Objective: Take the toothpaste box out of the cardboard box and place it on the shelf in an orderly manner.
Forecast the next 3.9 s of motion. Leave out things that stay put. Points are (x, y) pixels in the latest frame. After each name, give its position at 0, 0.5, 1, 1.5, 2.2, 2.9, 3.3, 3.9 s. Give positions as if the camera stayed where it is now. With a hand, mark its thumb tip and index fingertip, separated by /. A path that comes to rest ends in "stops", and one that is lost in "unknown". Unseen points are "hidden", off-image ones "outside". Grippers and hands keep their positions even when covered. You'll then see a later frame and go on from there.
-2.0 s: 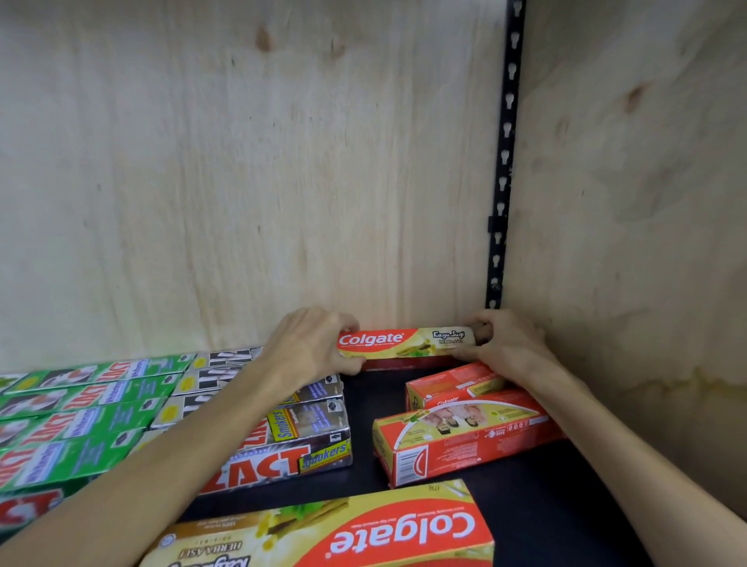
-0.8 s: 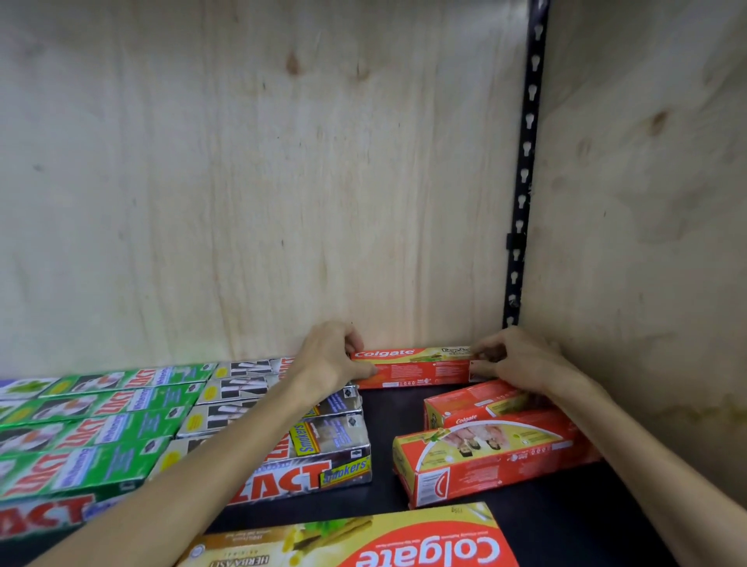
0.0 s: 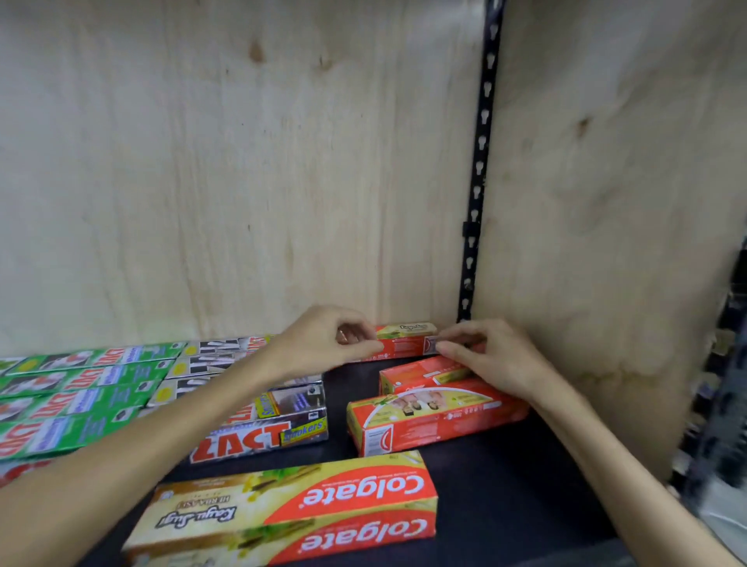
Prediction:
red and gold Colgate toothpaste box: (430, 375) (399, 366) (397, 355) (398, 358) (394, 358) (391, 351) (389, 351) (386, 356)
left hand: (381, 348)/(378, 345) (360, 353)/(370, 343) (349, 339)/(344, 336) (352, 350)/(351, 344) (355, 355)/(345, 342) (352, 340)/(341, 329) (361, 368)/(345, 335) (352, 358)/(336, 334)
right hand: (438, 347)/(437, 341) (414, 352)/(416, 339) (436, 374)/(432, 329) (442, 348)/(434, 338) (449, 349)/(442, 337) (441, 365)/(438, 323) (436, 354)/(440, 315) (436, 358)/(446, 311)

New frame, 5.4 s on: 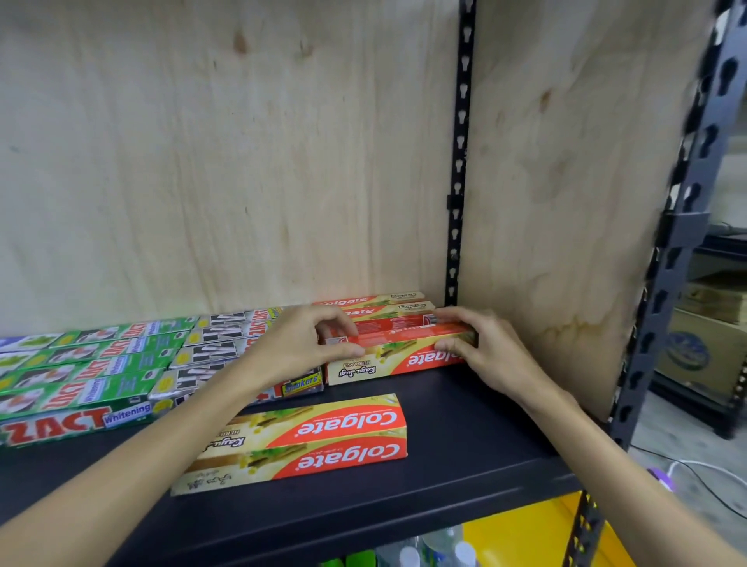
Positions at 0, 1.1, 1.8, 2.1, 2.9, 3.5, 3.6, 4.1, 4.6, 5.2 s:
red and gold Colgate toothpaste box: (399, 354) (434, 361) (438, 371) (419, 369) (386, 339) stops
red and gold Colgate toothpaste box: (294, 443) (294, 443) (294, 443) (294, 443) (294, 443) (294, 443) (294, 443) (294, 443) (296, 438) (238, 485)
left hand: (365, 349)/(357, 337) (393, 358)/(380, 343) (467, 433)/(434, 362) (410, 394)/(392, 355) (339, 349)/(330, 313) (343, 337)/(331, 312) (346, 344)/(334, 314) (238, 391)/(253, 373) (175, 515)/(180, 445) (129, 565)/(95, 480)
right hand: (436, 342)/(435, 310) (461, 381)/(498, 337) (450, 403)/(460, 345) (449, 397)/(445, 345) (425, 333)/(459, 294) (418, 341)/(451, 296) (417, 347)/(452, 298) (381, 398)/(383, 381) (358, 476)/(364, 419) outside/(274, 559)

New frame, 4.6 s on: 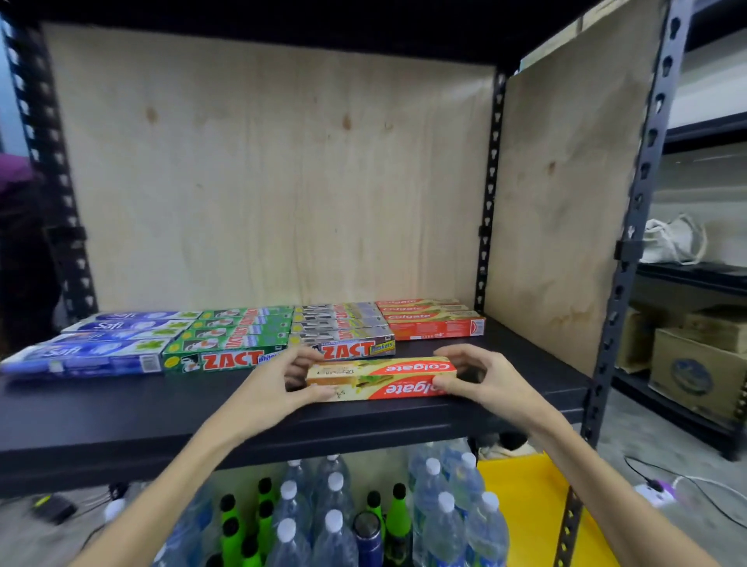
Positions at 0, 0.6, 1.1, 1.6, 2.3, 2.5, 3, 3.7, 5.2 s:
red and gold Colgate toothpaste box: (381, 379) (351, 401) (293, 414) (317, 398) (469, 352) (461, 341) (441, 333) (441, 332) (443, 340)
left hand: (334, 394)/(327, 362) (328, 402)/(296, 368) (318, 447)/(296, 404) (271, 430)/(275, 389) (439, 356)/(423, 331) (433, 344)/(419, 321) (411, 338)/(391, 312) (411, 344)/(394, 318) (417, 484)/(384, 411)
right hand: (437, 380)/(436, 355) (404, 431)/(405, 401) (339, 436)/(319, 423) (355, 387)/(385, 338) (502, 355)/(511, 331) (488, 343)/(499, 319) (469, 325)/(486, 306) (465, 334)/(488, 308) (462, 454)/(484, 410)

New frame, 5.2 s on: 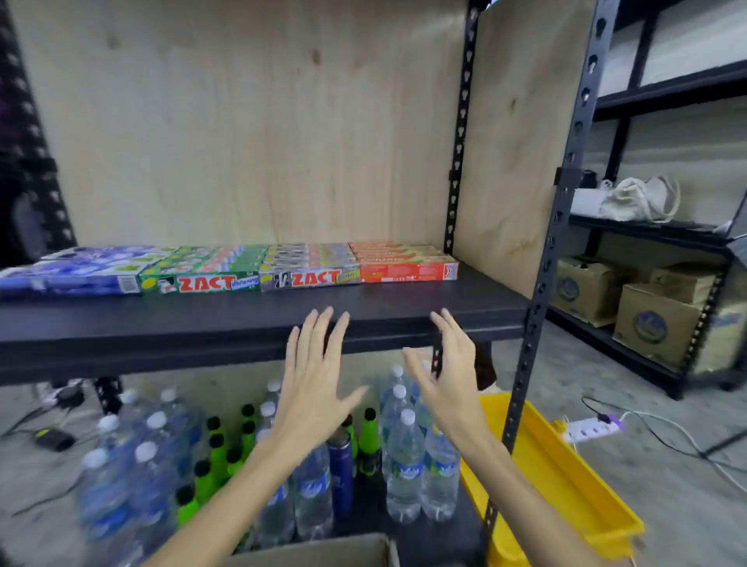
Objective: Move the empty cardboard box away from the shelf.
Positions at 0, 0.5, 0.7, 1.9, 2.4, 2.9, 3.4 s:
open brown cardboard box: (315, 554) (315, 554) (315, 554) outside outside outside outside
left hand: (369, 375)/(343, 316) outside/(235, 547) outside outside outside outside unknown
right hand: (409, 351)/(431, 317) outside/(386, 542) outside outside outside outside outside

